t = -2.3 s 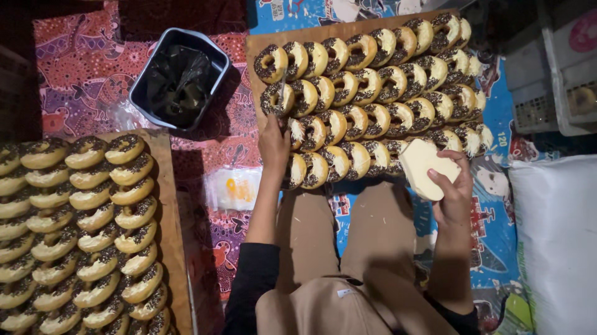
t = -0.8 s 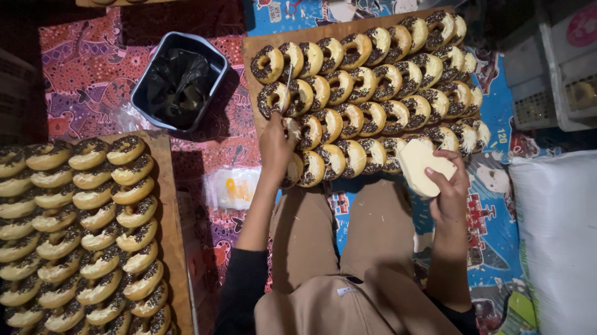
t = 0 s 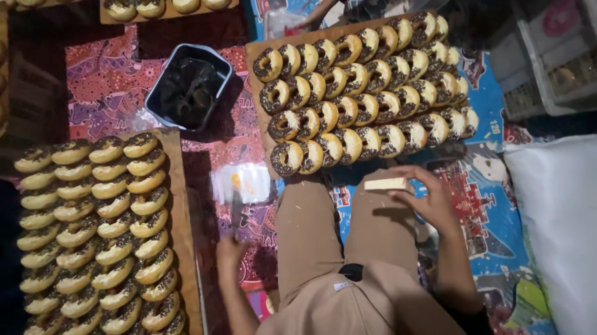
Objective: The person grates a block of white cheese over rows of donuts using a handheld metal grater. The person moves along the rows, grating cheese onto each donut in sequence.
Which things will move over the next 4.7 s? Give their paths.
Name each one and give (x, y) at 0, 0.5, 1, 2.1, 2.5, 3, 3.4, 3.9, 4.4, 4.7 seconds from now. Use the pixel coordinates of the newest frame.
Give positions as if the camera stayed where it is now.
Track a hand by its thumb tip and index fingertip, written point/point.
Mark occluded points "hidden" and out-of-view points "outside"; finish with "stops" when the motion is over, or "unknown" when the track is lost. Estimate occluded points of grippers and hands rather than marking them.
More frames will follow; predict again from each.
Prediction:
block of white cheese: (385, 184) (366, 175) (346, 168) (460, 177) (434, 175) (382, 198) (338, 236) (337, 257) stops
handheld metal grater: (236, 208) (284, 167) (269, 164) (467, 145) (435, 145) (371, 173) (324, 220) (325, 233) (326, 245) (323, 244)
stack of clear plastic bags with red print: hidden hidden (239, 84) (239, 84) (231, 106) (260, 217) (309, 273) (310, 277) (319, 290) (320, 289)
left hand: (255, 241)/(246, 235) (280, 193)/(289, 204) (283, 184)/(287, 187) (232, 81)/(214, 86) (229, 121)/(223, 116) (233, 242)/(231, 238) (289, 258)/(286, 244) (277, 262)/(290, 245) (307, 284)/(292, 266) (315, 297)/(306, 289)
right hand: (391, 191)/(402, 179) (373, 165)/(362, 170) (350, 164)/(341, 164) (467, 174)/(456, 171) (439, 170)/(435, 169) (387, 198)/(381, 182) (337, 231)/(321, 237) (346, 259)/(334, 256) (345, 257)/(330, 250) (343, 255)/(329, 247)

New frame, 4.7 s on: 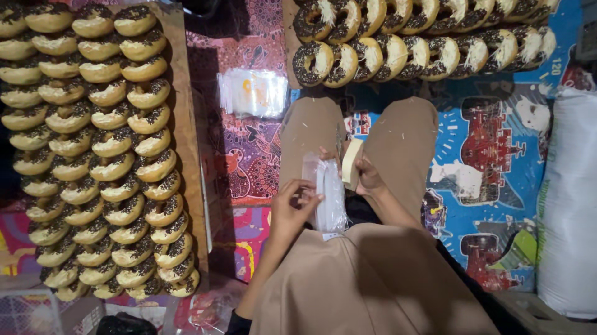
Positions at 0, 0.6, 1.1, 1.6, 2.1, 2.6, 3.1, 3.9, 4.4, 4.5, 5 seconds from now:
block of white cheese: (352, 162) (345, 163) (343, 164) (330, 167) (322, 170) (381, 172) (489, 204) (478, 219) (431, 162) (408, 155) (348, 135)
handheld metal grater: (340, 149) (332, 143) (329, 141) (316, 143) (308, 144) (373, 147) (506, 178) (464, 147) (438, 128) (415, 119) (293, 102)
stack of clear plastic bags with red print: (326, 195) (323, 195) (315, 197) (305, 196) (274, 183) (281, 154) (258, 149) stops
left hand: (322, 198)/(313, 189) (312, 189)/(305, 187) (294, 203)/(291, 195) (296, 205)/(284, 195) (243, 180)/(239, 177) (262, 153)/(257, 145) (376, 125)/(377, 118) (391, 124)/(394, 117) (393, 138)/(413, 139) (372, 149)/(397, 149) (281, 142)/(286, 136)
right hand: (360, 163)/(344, 155) (353, 162)/(334, 149) (350, 164)/(335, 145) (332, 166)/(327, 153) (324, 161)/(315, 156) (385, 168)/(369, 160) (507, 201)/(484, 195) (491, 216)/(471, 208) (434, 158)/(435, 148) (408, 152)/(411, 143) (353, 128)/(344, 115)

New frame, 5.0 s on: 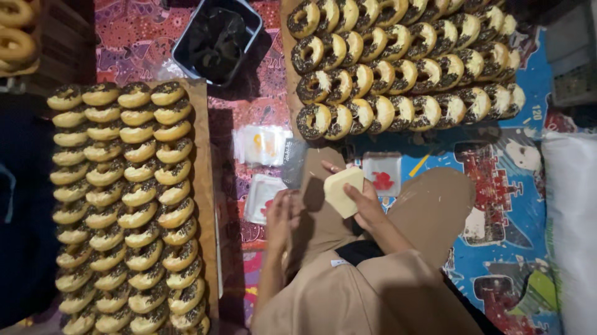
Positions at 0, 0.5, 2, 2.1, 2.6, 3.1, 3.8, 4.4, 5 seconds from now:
block of white cheese: (343, 191) (367, 137) (347, 81) (348, 80) (350, 61) (351, 72) (344, 68) (371, 64) (345, 78)
handheld metal grater: (294, 164) (307, 125) (338, 95) (339, 94) (366, 131) (340, 93) (342, 101) (359, 101) (338, 92)
left hand: (285, 200)/(290, 194) (294, 156)/(302, 158) (350, 118)/(359, 117) (349, 119)/(358, 117) (366, 157)/(372, 165) (346, 116)/(354, 123) (354, 121)/(362, 130) (363, 125)/(369, 131) (359, 115)/(360, 111)
right hand: (346, 185)/(337, 173) (365, 134)/(367, 127) (344, 89)/(356, 56) (345, 89)/(358, 58) (350, 73)/(359, 41) (349, 81)/(359, 42) (342, 76)/(350, 43) (366, 71)/(379, 38) (343, 89)/(352, 56)

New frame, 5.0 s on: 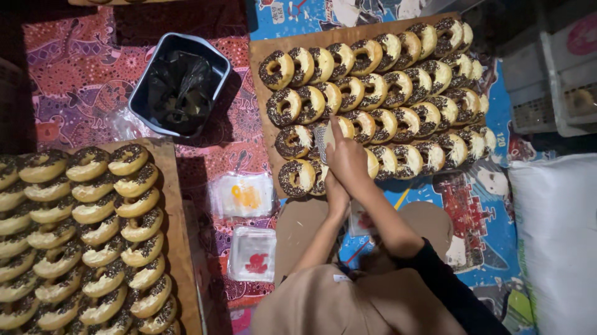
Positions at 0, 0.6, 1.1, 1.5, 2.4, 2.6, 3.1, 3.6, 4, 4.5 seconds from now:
block of white cheese: (330, 136) (331, 116) (372, 130) (348, 130) (374, 114) (392, 115) (366, 117) (396, 114) (402, 123) (392, 114)
handheld metal grater: (322, 143) (342, 188) (345, 148) (333, 141) (367, 177) (369, 141) (356, 134) (383, 164) (379, 130) (391, 164)
left hand: (345, 167)/(346, 161) (344, 214)/(351, 224) (348, 170)/(355, 180) (348, 161)/(356, 163) (369, 200)/(375, 210) (373, 163)/(381, 170) (367, 152)/(377, 160) (382, 185)/(390, 196) (387, 152)/(395, 158) (394, 183)/(401, 193)
right hand: (329, 146)/(336, 113) (330, 128)/(338, 97) (369, 135)/(387, 113) (343, 141)/(359, 113) (372, 122)/(385, 92) (386, 123)/(404, 90) (365, 127)/(370, 99) (394, 118)/(408, 88) (397, 132)/(409, 103) (391, 121)/(399, 92)

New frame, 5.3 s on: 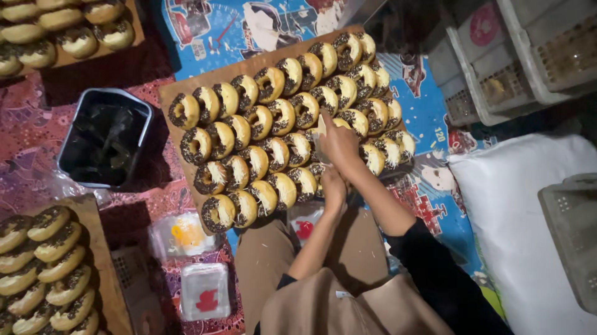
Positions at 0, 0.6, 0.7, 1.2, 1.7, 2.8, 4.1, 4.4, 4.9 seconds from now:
block of white cheese: (322, 126) (360, 119) (357, 120) (371, 108) (375, 105) (396, 95) (412, 94) (263, 116) (198, 133)
handheld metal grater: (320, 147) (346, 132) (346, 132) (373, 160) (366, 126) (400, 149) (286, 192) (174, 186) (201, 137)
left hand: (334, 163)/(344, 174) (359, 149)/(368, 160) (364, 149)/(372, 157) (375, 180)/(383, 189) (381, 144)/(391, 153) (401, 168)/(409, 177) (292, 220)/(300, 227) (191, 205)/(202, 209) (218, 149)/(228, 156)
right hand: (321, 136)/(325, 108) (358, 130)/(365, 100) (355, 130)/(360, 101) (369, 118)/(376, 89) (372, 117)/(378, 90) (394, 101)/(402, 74) (414, 91)/(413, 79) (265, 117)/(258, 94) (199, 140)/(196, 107)

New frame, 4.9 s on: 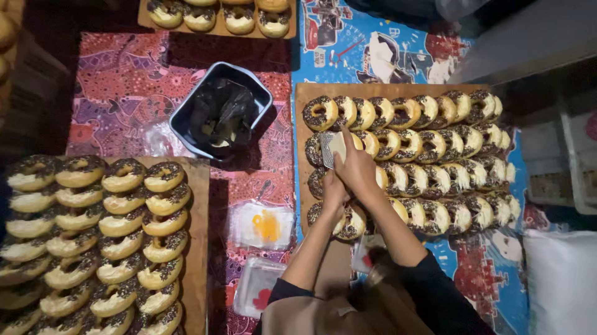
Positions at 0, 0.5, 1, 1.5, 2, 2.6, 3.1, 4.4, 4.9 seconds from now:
block of white cheese: (338, 147) (338, 132) (370, 139) (361, 136) (382, 144) (407, 144) (398, 137) (446, 146) (465, 137)
handheld metal grater: (328, 150) (342, 173) (353, 151) (357, 180) (369, 156) (387, 156) (400, 190) (432, 158) (451, 189)
left hand: (341, 166)/(348, 175) (348, 192)/(353, 202) (362, 169)/(367, 175) (359, 200)/(365, 208) (378, 171)/(385, 177) (393, 179)/(397, 185) (397, 207)/(403, 219) (445, 175)/(450, 183) (449, 209)/(455, 219)
right hand: (336, 154)/(346, 123) (335, 139)/(342, 112) (366, 150)/(379, 123) (359, 141)/(371, 115) (379, 151)/(391, 124) (402, 151)/(417, 124) (396, 144)/(406, 122) (445, 152)/(456, 129) (461, 141)/(475, 121)

